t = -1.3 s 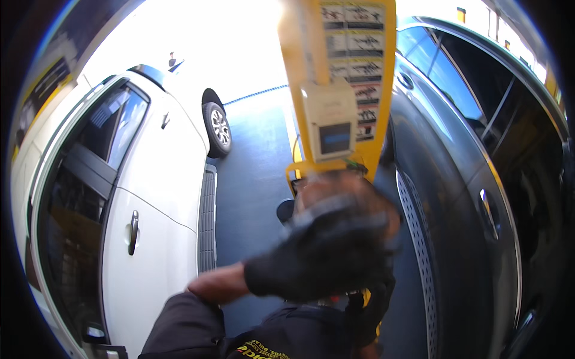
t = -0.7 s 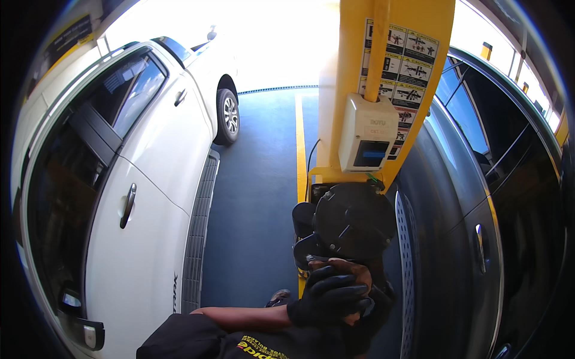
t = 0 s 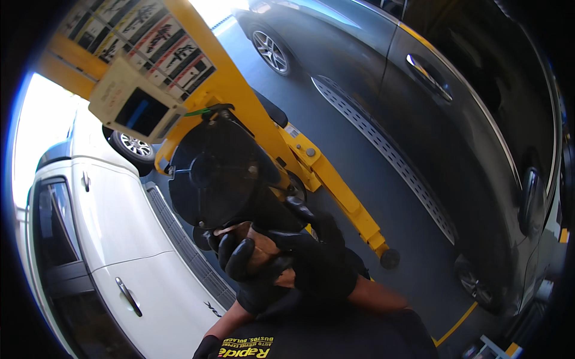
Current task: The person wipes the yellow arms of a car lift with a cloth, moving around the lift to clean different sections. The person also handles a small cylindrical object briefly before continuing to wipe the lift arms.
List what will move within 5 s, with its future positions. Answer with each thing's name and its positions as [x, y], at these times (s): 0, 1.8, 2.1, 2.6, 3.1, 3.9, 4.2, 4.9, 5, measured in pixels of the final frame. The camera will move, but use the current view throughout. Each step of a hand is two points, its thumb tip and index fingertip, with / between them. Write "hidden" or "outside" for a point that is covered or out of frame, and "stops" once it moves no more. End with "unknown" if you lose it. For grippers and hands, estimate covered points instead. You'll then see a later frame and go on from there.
right hand: [274, 267]/[270, 230] [259, 269]/[263, 233] stops

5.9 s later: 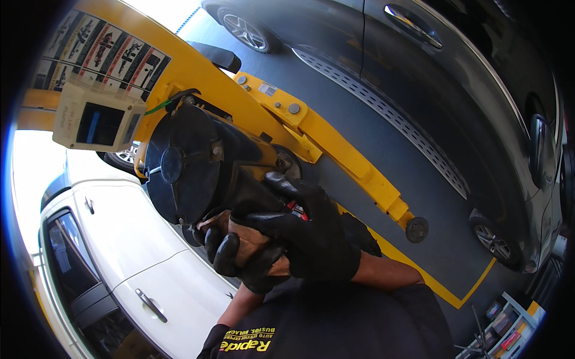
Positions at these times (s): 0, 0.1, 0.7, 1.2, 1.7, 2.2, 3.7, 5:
right hand: [256, 255]/[252, 214] [257, 255]/[251, 214] [255, 257]/[246, 217] [251, 258]/[247, 214] [251, 256]/[246, 216] [255, 258]/[246, 215] [254, 239]/[257, 200] [260, 232]/[263, 196]

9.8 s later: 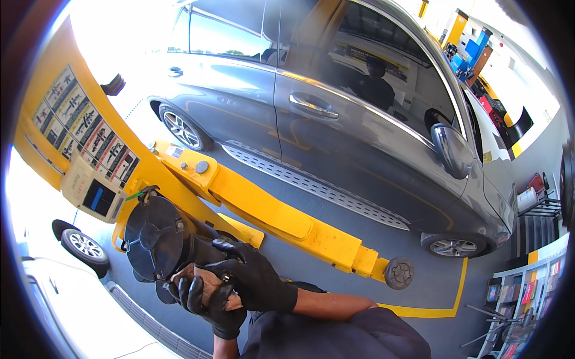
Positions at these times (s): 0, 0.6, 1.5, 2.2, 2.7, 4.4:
dirty brown cloth: [208, 284] [204, 278] [242, 261] [238, 258] [238, 262] hidden
yellow telescopic lift arm with round pad: [290, 224] [290, 224] [319, 239] [311, 235] [301, 230] [414, 285]
left hand: [232, 287]/[229, 288] [220, 284]/[222, 280] [258, 271]/[256, 268] [253, 274]/[251, 272] [259, 276]/[255, 273] [423, 355]/[422, 356]
right hand: [215, 294]/[210, 263] [297, 263]/[295, 246] [374, 254]/[376, 253] [376, 267]/[384, 268] [377, 269]/[384, 268] [414, 297]/[411, 288]

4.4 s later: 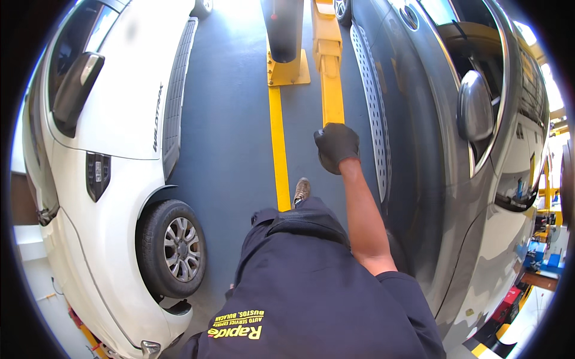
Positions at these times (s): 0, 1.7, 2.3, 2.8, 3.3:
dirty brown cloth: hidden [347, 353] outside outside outside
yellow telescopic lift arm with round pad: [331, 76] [320, 127] stops
left hand: [237, 277]/[236, 280] [328, 340]/[339, 333] unknown
right hand: [317, 132]/[326, 135] outside outside outside outside

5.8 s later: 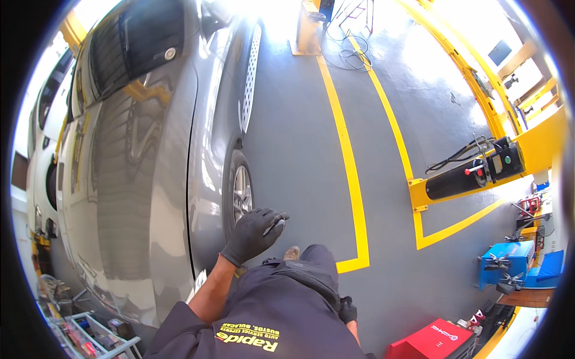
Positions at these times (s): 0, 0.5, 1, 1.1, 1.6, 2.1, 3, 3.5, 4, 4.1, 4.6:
dirty brown cloth: [347, 302] [370, 239] [343, 54] [332, 38] [313, 34] [315, 41] [327, 68] [328, 64] [333, 83] [333, 83] hidden
yellow telescopic lift arm with round pad: [310, 16] [310, 16] [310, 16] [310, 16] [303, 7] [307, 12] [315, 25] [317, 23] [319, 30] stops
left hand: [282, 224]/[285, 217] [325, 102]/[325, 100] [293, 40]/[295, 43] [296, 30]/[298, 32] [305, 24]/[303, 30] [304, 33]/[302, 40] [314, 58]/[313, 65] [317, 54]/[316, 61] [321, 70]/[319, 78] [321, 69]/[320, 77] [313, 63]/[312, 67]
right hand: [342, 304]/[344, 303] [364, 242]/[367, 240] [351, 46]/[346, 50] [337, 31]/[333, 34] [308, 25]/[308, 26] [310, 28]/[311, 32] [321, 53]/[322, 58] [323, 50]/[323, 56] [328, 65]/[327, 70] [328, 65]/[327, 69] [343, 36]/[340, 36]

